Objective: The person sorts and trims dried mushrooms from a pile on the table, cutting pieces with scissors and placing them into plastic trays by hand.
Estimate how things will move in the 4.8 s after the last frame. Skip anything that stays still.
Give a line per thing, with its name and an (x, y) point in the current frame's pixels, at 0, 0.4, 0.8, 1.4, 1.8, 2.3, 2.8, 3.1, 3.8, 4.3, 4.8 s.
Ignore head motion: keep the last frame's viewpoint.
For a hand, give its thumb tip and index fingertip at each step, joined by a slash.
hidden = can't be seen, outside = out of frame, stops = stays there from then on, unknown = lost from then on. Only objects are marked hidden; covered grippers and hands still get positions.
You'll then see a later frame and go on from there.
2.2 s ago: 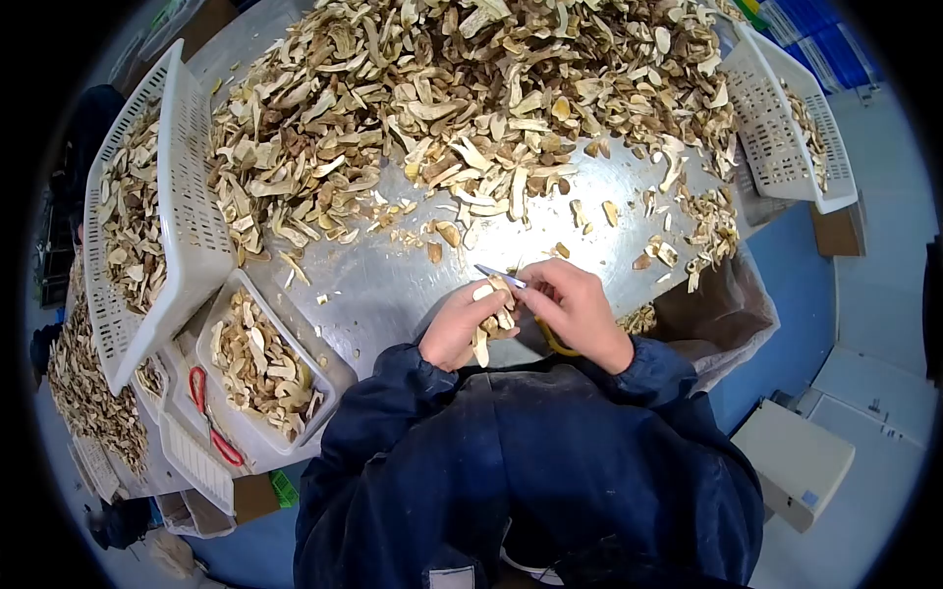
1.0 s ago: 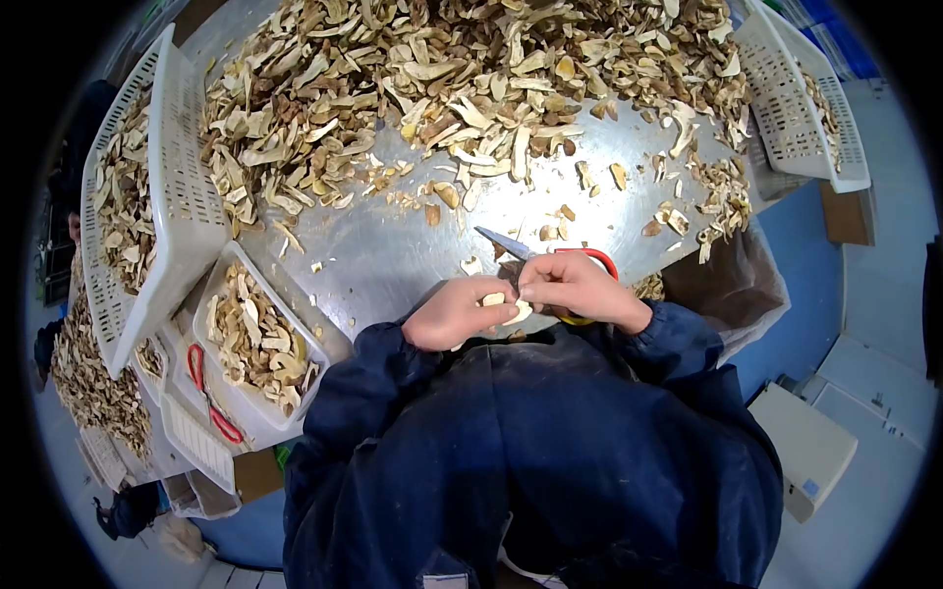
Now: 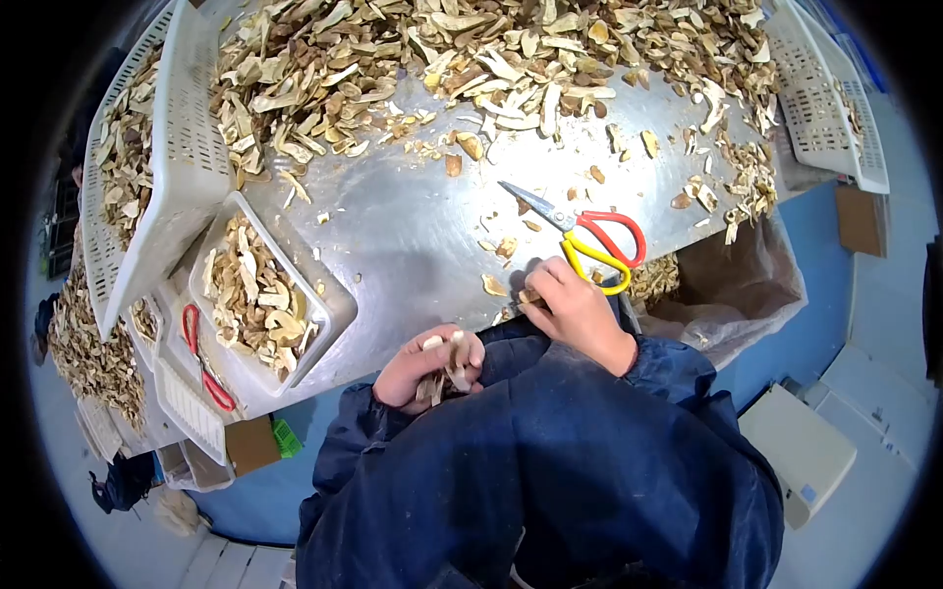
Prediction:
clear plastic tray: (268, 294) (268, 294) (268, 294) (268, 294) (267, 292) (409, 185) hidden hidden (888, 131) (890, 135) (457, 35)
handful of dried mushroom slices: (443, 370) (423, 343) (334, 333) hidden hidden hidden hidden hidden hidden hidden hidden
left hand: (445, 345)/(465, 355) (411, 306)/(430, 312) (311, 303)/(324, 298) (186, 340)/(177, 323) (203, 398)/(194, 384) (166, 338)/(157, 311) (223, 220)/(224, 194) (236, 216)/(240, 188) (234, 209)/(239, 185) (227, 238)/(232, 214) (163, 379)/(155, 355)
right hand: (530, 304)/(533, 287) (468, 278)/(464, 263) (403, 285)/(391, 256) (333, 255)/(340, 260) (303, 287)/(309, 279) (533, 202)/(536, 182) (865, 118)/(854, 108) (866, 98)/(852, 81) (871, 187)/(865, 172) (867, 184)/(865, 171) (618, 103)/(603, 103)

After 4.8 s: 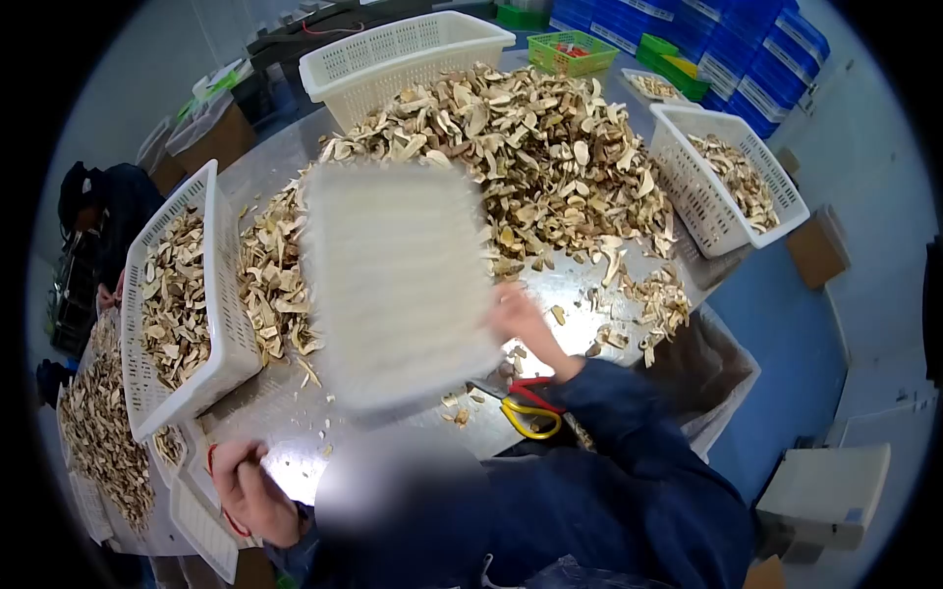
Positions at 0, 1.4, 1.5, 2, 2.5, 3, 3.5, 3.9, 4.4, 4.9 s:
clear plastic tray: (401, 284) (304, 434) stops
handful of dried mushroom slices: hidden (423, 387) (426, 387) (433, 395) (431, 397) (427, 397) (429, 398) (447, 389) (438, 395) (436, 394)
left hand: (246, 460)/(246, 445) (414, 366)/(424, 349) (424, 369)/(438, 358) (439, 370)/(467, 381) (437, 378)/(459, 384) (436, 382)/(455, 385) (437, 384)/(457, 383) (429, 361)/(451, 358) (434, 370)/(446, 364) (431, 373)/(441, 364)
right hand: (500, 308)/(495, 308) (484, 314)/(491, 311) (511, 293)/(518, 280) (509, 276)/(520, 272) (502, 284)/(510, 280) (513, 276)/(517, 272) (504, 268)/(505, 257) (466, 333)/(466, 319) (500, 314)/(505, 310) (483, 313)/(484, 305)

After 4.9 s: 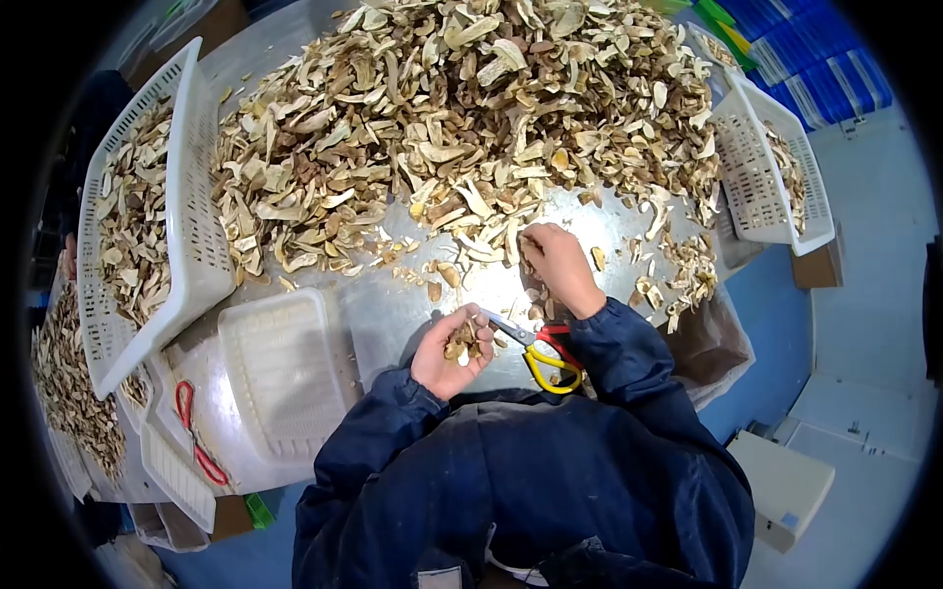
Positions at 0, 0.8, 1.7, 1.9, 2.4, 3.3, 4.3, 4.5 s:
handful of dried mushroom slices: (463, 342) (474, 337) (450, 356) (446, 354) (460, 360) (462, 371) (289, 367) (276, 372)
left hand: (458, 314)/(473, 306) (463, 305)/(480, 296) (443, 327)/(457, 324) (440, 323)/(456, 304) (466, 339)/(476, 332) (463, 358)/(478, 351) (308, 370)/(271, 336) (424, 350)/(413, 308)
right hand: (525, 246)/(526, 236) (534, 280)/(542, 294) (504, 263)/(507, 252) (496, 294)/(501, 293) (485, 346)/(495, 344) (496, 348)/(502, 355) (471, 271)/(477, 266) (474, 286)/(476, 283)

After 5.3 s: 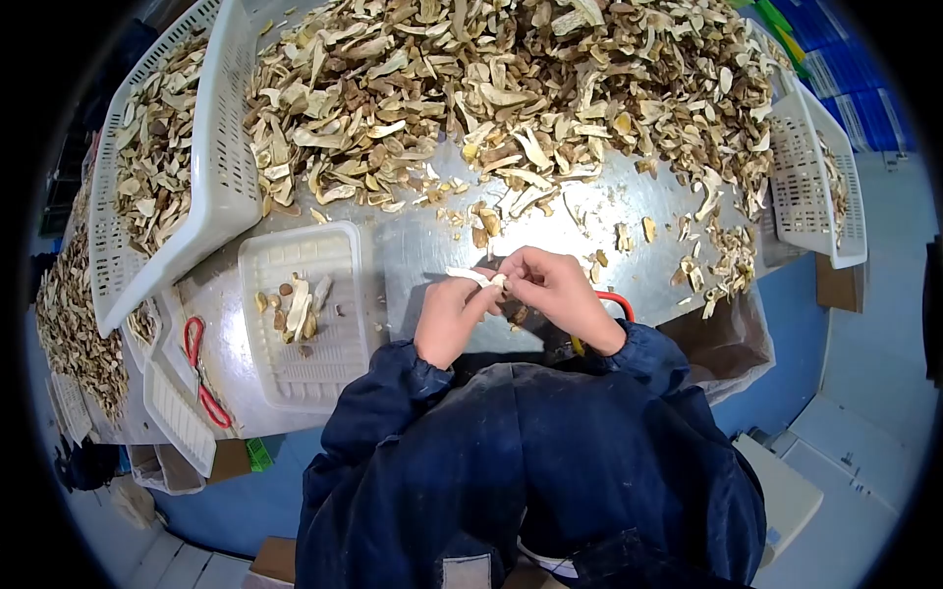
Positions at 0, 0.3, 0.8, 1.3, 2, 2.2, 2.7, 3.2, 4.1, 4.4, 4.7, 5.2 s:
handful of dried mushroom slices: (476, 277) (478, 287) (494, 312) (465, 311) (469, 315) (456, 327) (460, 312) (470, 317) (484, 313) (485, 308) (482, 313) (471, 295)
left hand: (497, 289)/(496, 286) (496, 297)/(493, 298) (507, 331)/(505, 340) (460, 285)/(481, 296) (477, 290)/(487, 287) (463, 288)/(470, 299) (445, 271)/(457, 262) (475, 277)/(489, 273) (493, 283)/(501, 268) (502, 289)/(500, 278) (492, 284)/(493, 277) (467, 267)/(473, 277)
right hand: (510, 281)/(512, 279) (506, 291)/(508, 289) (504, 301)/(503, 297) (491, 223)/(501, 220) (515, 244)/(506, 239) (519, 212)/(512, 197) (525, 233)/(532, 220) (537, 253)/(550, 257) (534, 274)/(528, 273) (516, 301)/(513, 298) (520, 305)/(513, 295) (524, 271)/(520, 269)

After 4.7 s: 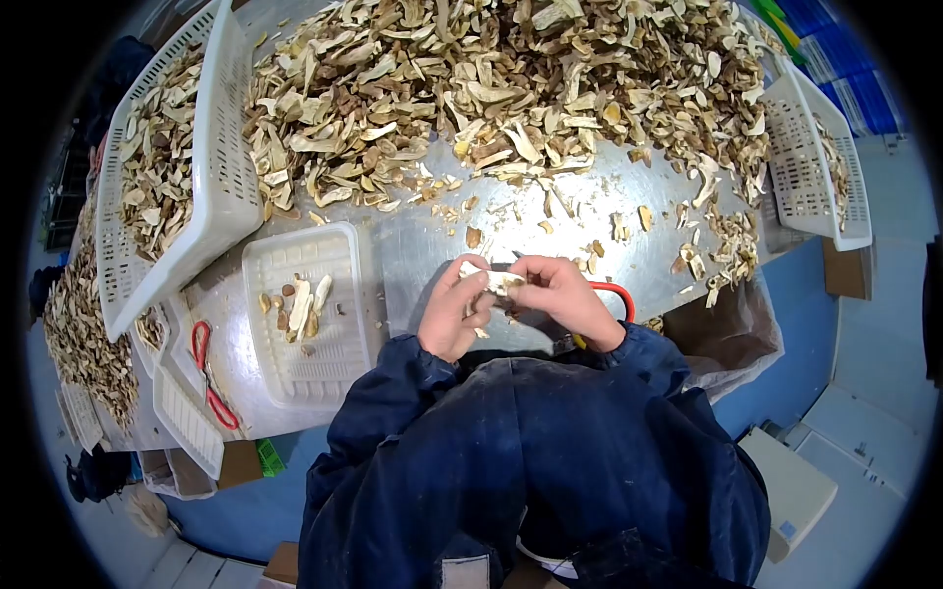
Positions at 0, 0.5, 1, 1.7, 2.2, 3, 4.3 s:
handful of dried mushroom slices: (476, 305) (465, 287) (464, 289) (451, 269) (477, 277) (455, 270) (458, 272)
left hand: (485, 276)/(485, 269) (460, 261)/(466, 270) (458, 260)/(464, 250) (445, 246)/(453, 238) (477, 248)/(480, 241) (434, 238)/(446, 212) (436, 244)/(453, 225)
right hand: (513, 295)/(506, 286) (515, 261)/(512, 259) (575, 190)/(570, 196) (506, 232)/(509, 230) (502, 248)/(505, 252) (500, 238)/(504, 223) (498, 213)/(501, 236)

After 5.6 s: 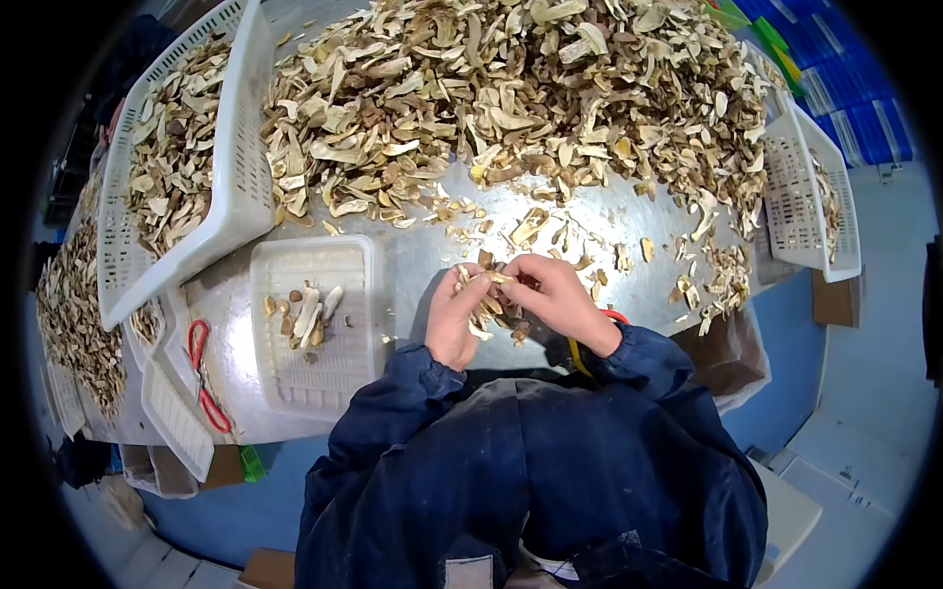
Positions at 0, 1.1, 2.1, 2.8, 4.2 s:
handful of dried mushroom slices: (479, 305) (477, 302) (473, 293) (482, 308) (335, 323)
left hand: (481, 279)/(482, 271) (489, 284)/(489, 274) (481, 269)/(487, 251) (490, 283)/(493, 280) unknown
right hand: (507, 289)/(513, 285) (508, 287)/(508, 303) (508, 246)/(507, 261) (513, 295)/(511, 299) (629, 196)/(602, 186)

